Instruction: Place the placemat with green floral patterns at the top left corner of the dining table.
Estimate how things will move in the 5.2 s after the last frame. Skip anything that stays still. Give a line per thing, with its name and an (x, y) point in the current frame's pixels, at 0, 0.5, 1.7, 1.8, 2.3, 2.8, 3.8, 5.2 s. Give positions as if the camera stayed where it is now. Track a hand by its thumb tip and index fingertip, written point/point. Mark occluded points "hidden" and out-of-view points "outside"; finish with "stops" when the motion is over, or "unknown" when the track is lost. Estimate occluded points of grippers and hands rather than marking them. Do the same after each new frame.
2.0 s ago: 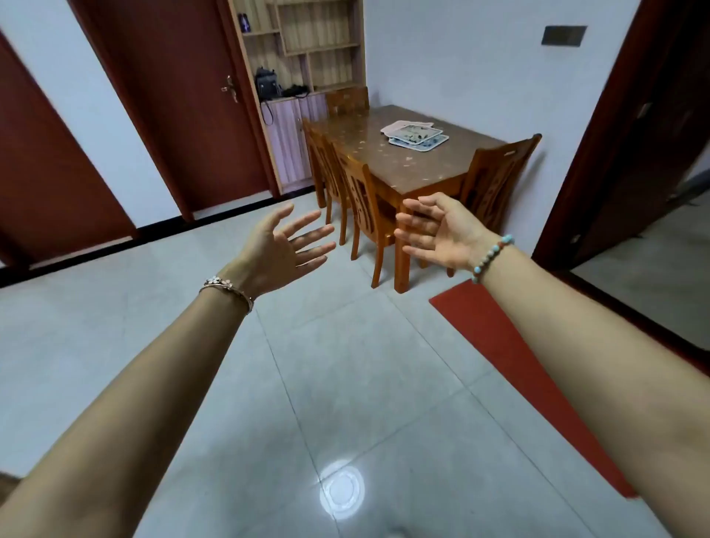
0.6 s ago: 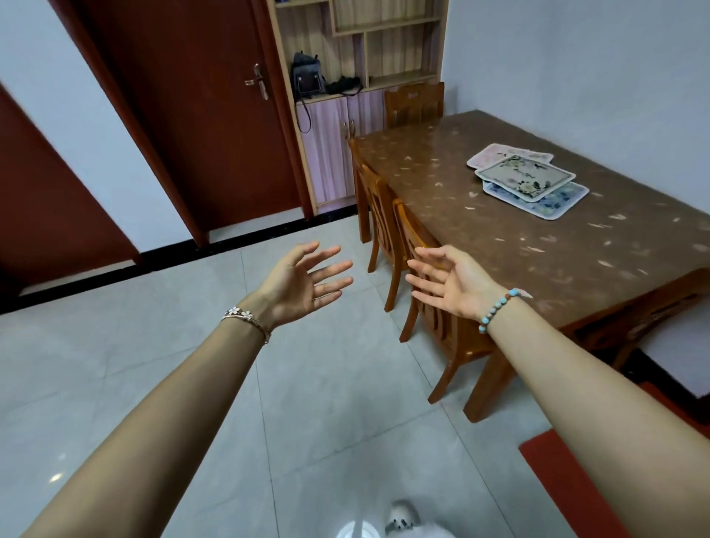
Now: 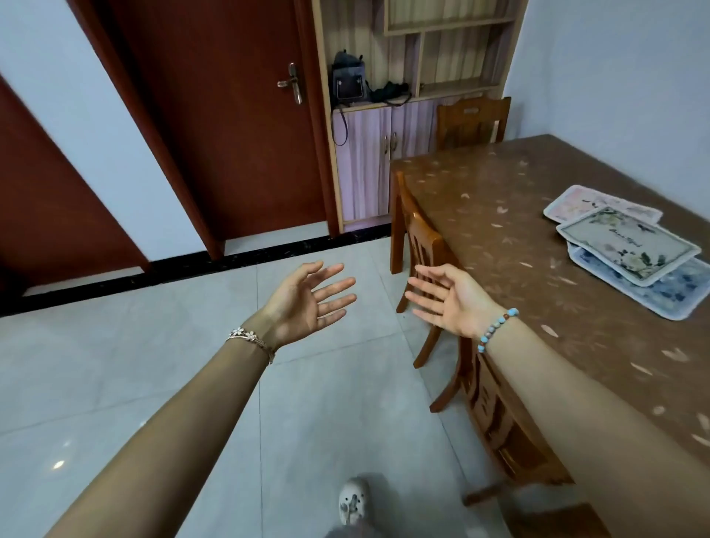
green floral placemat with dark border: (628, 244) (628, 244) (628, 244) (628, 244) (628, 244) (628, 244) (615, 246) (550, 195)
left hand: (326, 267)/(344, 271) (326, 172)/(340, 178) (389, 92)/(396, 100) (403, 93)/(410, 99) (471, 88)/(476, 96) (515, 96)/(519, 107) (571, 180)/(570, 188) (528, 163)/(534, 169)
right hand: (426, 272)/(413, 272) (394, 185)/(386, 186) (421, 113)/(417, 110) (435, 114)/(430, 110) (492, 115)/(493, 114) (521, 121)/(524, 122) (567, 222)/(569, 229) (544, 181)/(544, 179)

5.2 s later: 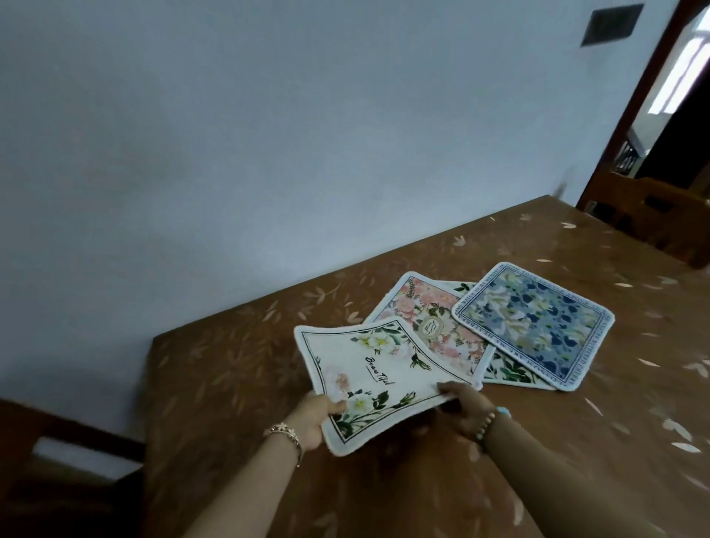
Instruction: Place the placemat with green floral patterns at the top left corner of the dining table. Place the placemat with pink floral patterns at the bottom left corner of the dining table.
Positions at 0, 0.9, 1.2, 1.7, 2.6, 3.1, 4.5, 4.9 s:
green floral placemat with dark border: (379, 378) (252, 433) (256, 436) (262, 445) (260, 445) (260, 445) (253, 445) (253, 445)
left hand: (347, 411)/(348, 399) (177, 483)/(172, 488) (181, 491)/(175, 499) (187, 501)/(170, 506) (185, 503)/(177, 522) (188, 500)/(172, 504) (548, 404)/(570, 419) (497, 362)/(511, 370)
right hand: (432, 394)/(433, 395) (308, 406)/(316, 408) (313, 412)/(322, 413) (323, 419)/(331, 419) (323, 421)/(331, 421) (318, 421)/(328, 421) outside/(696, 367) (632, 314)/(592, 323)

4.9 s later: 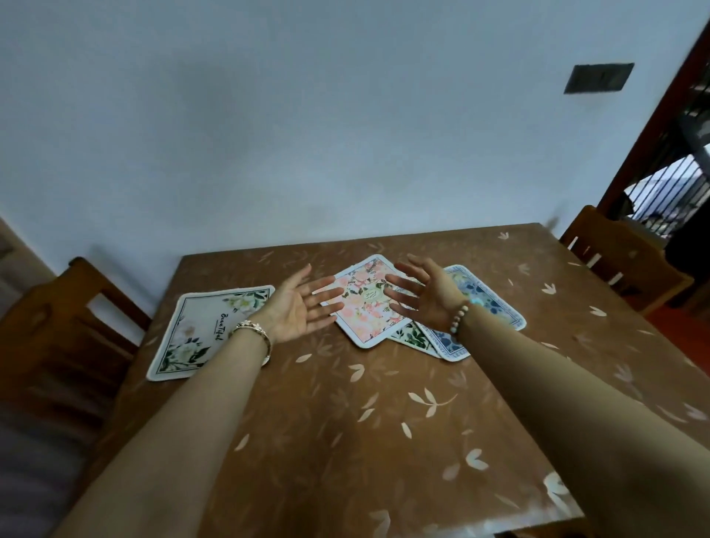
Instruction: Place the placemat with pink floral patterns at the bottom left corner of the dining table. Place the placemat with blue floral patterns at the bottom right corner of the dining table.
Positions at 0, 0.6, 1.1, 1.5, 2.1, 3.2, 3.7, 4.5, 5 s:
pink floral placemat: (369, 298) (369, 298) (366, 295) (336, 325) (328, 352) (333, 425) (342, 429) (347, 430) (353, 426)
left hand: (317, 269)/(336, 283) (349, 328)/(346, 334) (357, 330)/(355, 326) (282, 346)/(280, 345) (283, 373)/(287, 359) (267, 446)/(261, 441) (277, 453)/(270, 451) (280, 452)/(272, 452) (341, 286)/(352, 295)
right hand: (405, 262)/(392, 268) (400, 312)/(397, 320) (384, 318)/(381, 320) (388, 323)/(381, 329) (359, 351)/(354, 351) (390, 404)/(395, 411) (403, 407)/(412, 407) (412, 411)/(424, 399) (442, 285)/(430, 295)

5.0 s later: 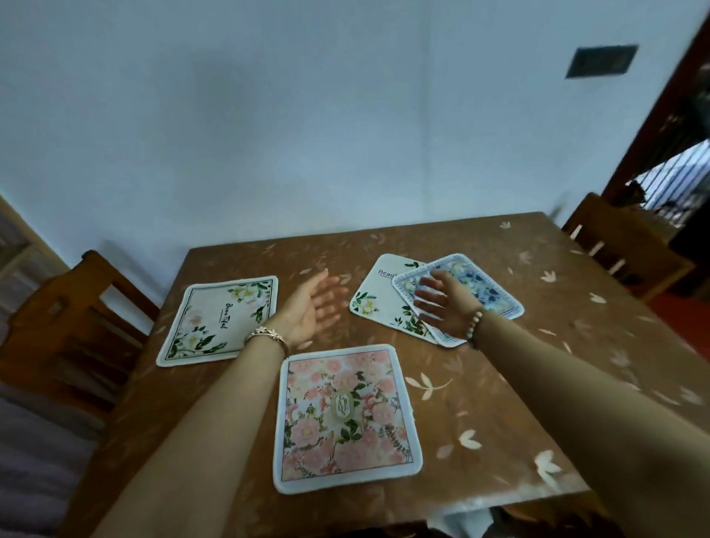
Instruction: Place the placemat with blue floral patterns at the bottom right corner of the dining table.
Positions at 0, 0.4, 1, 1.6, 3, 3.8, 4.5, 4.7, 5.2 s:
blue floral placemat: (466, 291) (466, 291) (466, 291) (466, 291) (515, 333) (563, 381) (562, 387) stops
left hand: (335, 270)/(345, 279) (466, 255)/(475, 266) (539, 277)/(544, 285) (459, 311)/(464, 313) (475, 301)/(469, 304) (516, 370)/(508, 366) (510, 383)/(510, 378) (507, 383)/(508, 378) (503, 383)/(503, 380)
right hand: (432, 270)/(421, 280) (565, 259)/(540, 270) (648, 277)/(626, 289) (556, 272)/(561, 275) (561, 283)/(561, 284) (621, 357)/(609, 350) (616, 361)/(610, 355) (617, 362)/(606, 354) (617, 361)/(612, 359)

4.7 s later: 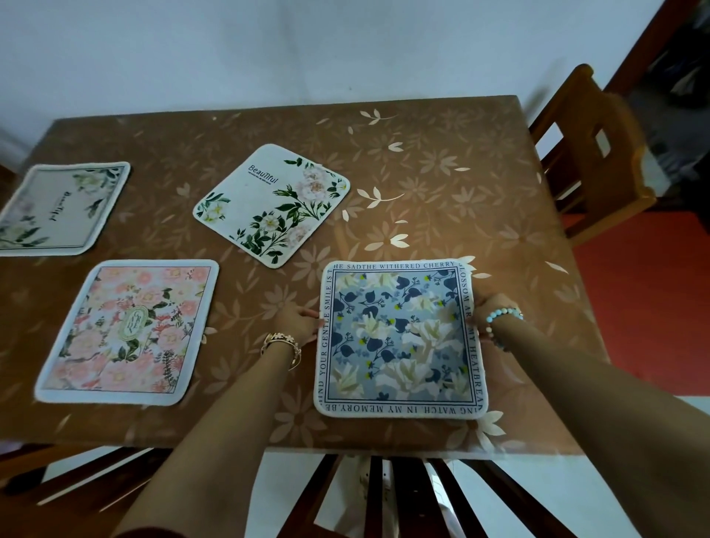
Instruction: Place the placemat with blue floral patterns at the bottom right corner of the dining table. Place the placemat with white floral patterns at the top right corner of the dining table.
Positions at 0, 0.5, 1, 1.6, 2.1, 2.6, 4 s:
blue floral placemat: (399, 337) (399, 337) (413, 326) stops
left hand: (323, 325)/(321, 321) (322, 324)/(320, 322) (296, 191)/(306, 208) (642, 30)/(641, 72) outside outside (512, 47)/(490, 55)
right hand: (472, 320)/(466, 308) (473, 320)/(470, 315) (478, 200)/(472, 216) outside outside outside outside/(467, 31)

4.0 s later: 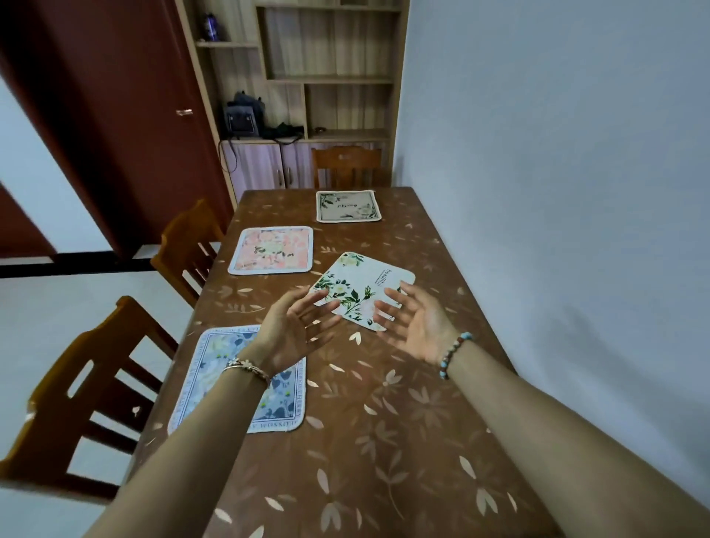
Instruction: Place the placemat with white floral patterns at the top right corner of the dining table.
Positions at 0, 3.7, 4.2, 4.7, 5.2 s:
white floral placemat without border: (362, 288) (400, 439) stops
left hand: (314, 293)/(331, 296) (342, 451)/(335, 458) stops
right hand: (394, 288)/(382, 295) (473, 433)/(477, 458) (474, 428)/(480, 435) (474, 433)/(480, 450) (472, 434)/(478, 447)

